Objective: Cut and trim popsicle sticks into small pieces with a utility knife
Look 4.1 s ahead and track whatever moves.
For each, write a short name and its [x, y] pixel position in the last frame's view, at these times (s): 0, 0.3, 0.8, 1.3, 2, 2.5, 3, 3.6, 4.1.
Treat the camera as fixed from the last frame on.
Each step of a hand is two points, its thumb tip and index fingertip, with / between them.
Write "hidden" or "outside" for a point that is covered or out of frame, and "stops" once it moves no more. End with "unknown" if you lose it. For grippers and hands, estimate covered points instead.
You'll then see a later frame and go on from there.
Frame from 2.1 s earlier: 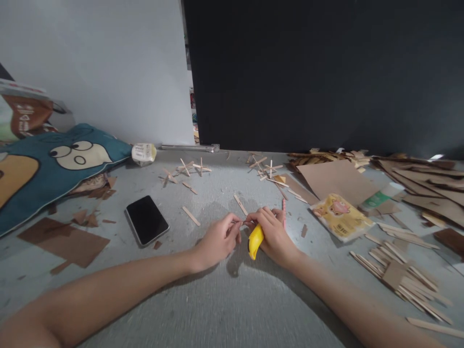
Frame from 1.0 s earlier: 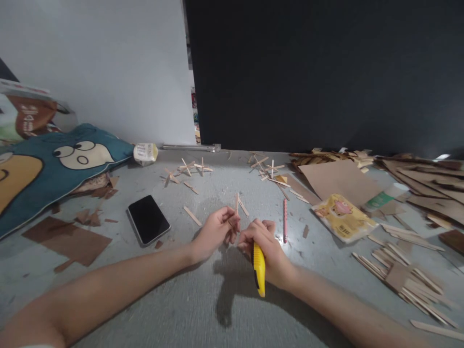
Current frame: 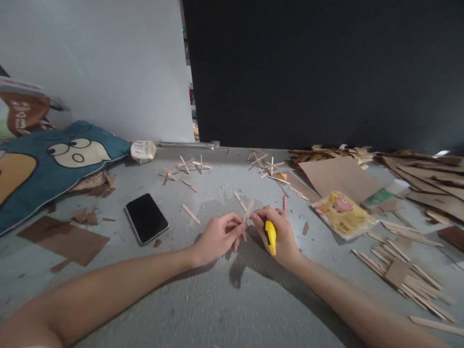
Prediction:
yellow and black utility knife: [270, 235] [269, 237] [274, 242] [276, 240] [277, 238] [285, 246] [280, 256] [280, 257] [288, 242]
wooden popsicle stick: [246, 215] [249, 217] [250, 220] [251, 220] [240, 210] [238, 208] [243, 211] stops
left hand: [293, 223]/[285, 232] [293, 225]/[287, 233] [293, 224]/[285, 234] [293, 225]/[290, 235] [286, 216]/[282, 222] [284, 214]/[280, 215] [288, 219]/[281, 225] [286, 219]/[281, 228] [288, 216]/[286, 224]
right hand: [291, 215]/[292, 223] [286, 220]/[289, 227] [293, 221]/[294, 230] [294, 221]/[295, 228] [298, 215]/[297, 221] [305, 228]/[297, 220] [297, 233]/[291, 225] [296, 231]/[291, 227] [300, 220]/[296, 222]

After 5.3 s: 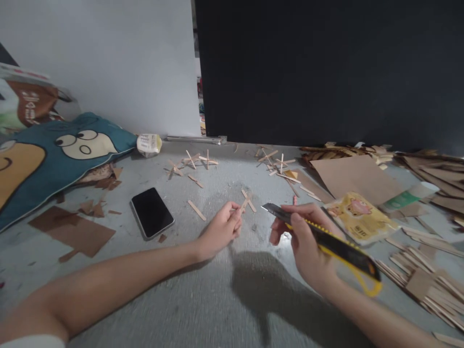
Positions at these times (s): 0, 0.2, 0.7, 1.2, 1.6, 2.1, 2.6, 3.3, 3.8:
yellow and black utility knife: [320, 240] [287, 247] [288, 246] [285, 246] [286, 252] [290, 248] [292, 240] [288, 227] [287, 224]
left hand: [286, 207]/[282, 215] [289, 210]/[284, 219] [289, 209]/[288, 224] [288, 214]/[288, 228] [286, 215]/[287, 230] [289, 215]/[288, 230] [290, 213]/[288, 230] [290, 209]/[286, 225] [289, 209]/[285, 225]
right hand: [328, 211]/[320, 213] [307, 227]/[306, 219] [304, 225]/[303, 220] [303, 227]/[301, 222] [302, 228]/[299, 225] [304, 223]/[300, 225] [307, 220]/[304, 225] [307, 214]/[302, 217] [307, 211]/[303, 215]

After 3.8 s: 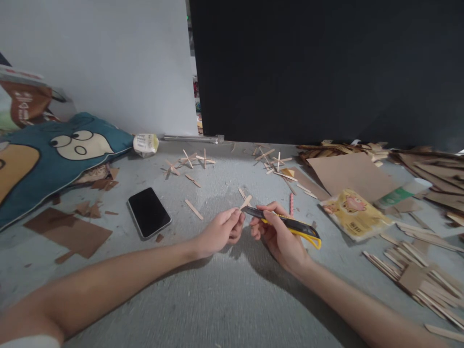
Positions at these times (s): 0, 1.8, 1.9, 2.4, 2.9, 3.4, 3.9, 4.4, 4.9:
yellow and black utility knife: [284, 222] [265, 241] [264, 240] [258, 238] [264, 237] [260, 239] [257, 236] [261, 243] [277, 231]
wooden popsicle stick: [244, 205] [248, 210] [248, 210] [247, 209] [243, 206] [248, 208] [248, 207] [235, 200] [252, 209]
right hand: [304, 209]/[300, 213] [293, 220]/[287, 222] [293, 219]/[287, 221] [291, 223]/[288, 224] [293, 216]/[289, 218] [292, 218]/[286, 219] [292, 222]/[288, 224] [289, 221]/[287, 225] [299, 212]/[297, 219]

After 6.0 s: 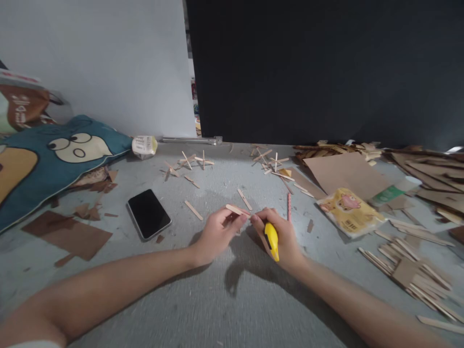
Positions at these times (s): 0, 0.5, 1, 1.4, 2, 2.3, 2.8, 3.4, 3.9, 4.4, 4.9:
yellow and black utility knife: [270, 239] [273, 238] [272, 242] [292, 247] [276, 251] stops
left hand: [289, 213]/[287, 218] [280, 206]/[286, 215] [291, 217]/[289, 221] [288, 211]/[281, 209] [291, 219]/[280, 203] [291, 220]/[276, 195] [289, 218]/[279, 197] [280, 206]/[278, 200] [279, 206]/[276, 202] stops
right hand: [293, 216]/[294, 227] [294, 216]/[297, 228] [292, 218]/[295, 229] [317, 233]/[301, 217] [301, 232]/[286, 224] stops

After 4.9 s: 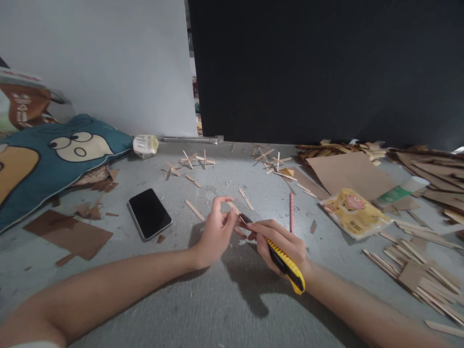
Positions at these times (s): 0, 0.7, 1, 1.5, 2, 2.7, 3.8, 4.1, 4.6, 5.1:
yellow and black utility knife: [275, 253] [275, 252] [281, 240] [281, 240] [281, 223] [289, 220] [283, 251] [281, 251] [276, 255] [283, 248]
wooden popsicle stick: [236, 211] [236, 209] [236, 209] [239, 209] [241, 207] [255, 226] [242, 205] stops
left hand: [281, 205]/[275, 202] [280, 202]/[272, 200] [278, 202]/[270, 201] [277, 199]/[267, 202] [291, 229]/[283, 236] [297, 235]/[293, 228] [288, 214]/[282, 227] [288, 215]/[282, 228] [287, 219]/[282, 227] [286, 212]/[284, 228]
right hand: [300, 234]/[286, 226] [299, 233]/[285, 224] [302, 224]/[289, 221] [302, 225]/[290, 220] [302, 211]/[295, 208] [301, 209]/[306, 204] [301, 230]/[293, 220] [301, 229]/[292, 221] [297, 232]/[286, 223] [300, 222]/[293, 219]

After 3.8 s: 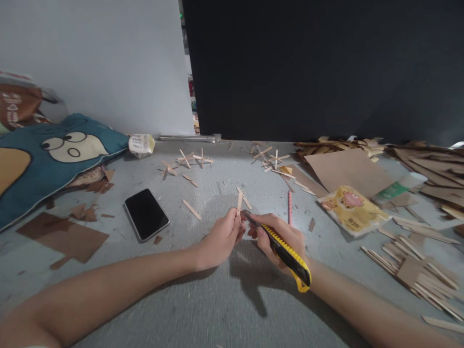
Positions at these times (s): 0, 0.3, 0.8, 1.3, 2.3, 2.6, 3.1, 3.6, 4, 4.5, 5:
yellow and black utility knife: [281, 250] [279, 251] [274, 255] [281, 248] [284, 225] [282, 223] [279, 219] [252, 222] [249, 227] stops
right hand: [299, 229]/[290, 219] [299, 228]/[289, 220] [295, 231]/[284, 222] [298, 222]/[291, 218] [303, 210]/[295, 210] [302, 209]/[295, 208] [302, 206]/[294, 207] [303, 211]/[286, 202] [289, 217]/[280, 215] [289, 215]/[282, 218] [290, 214]/[287, 220]

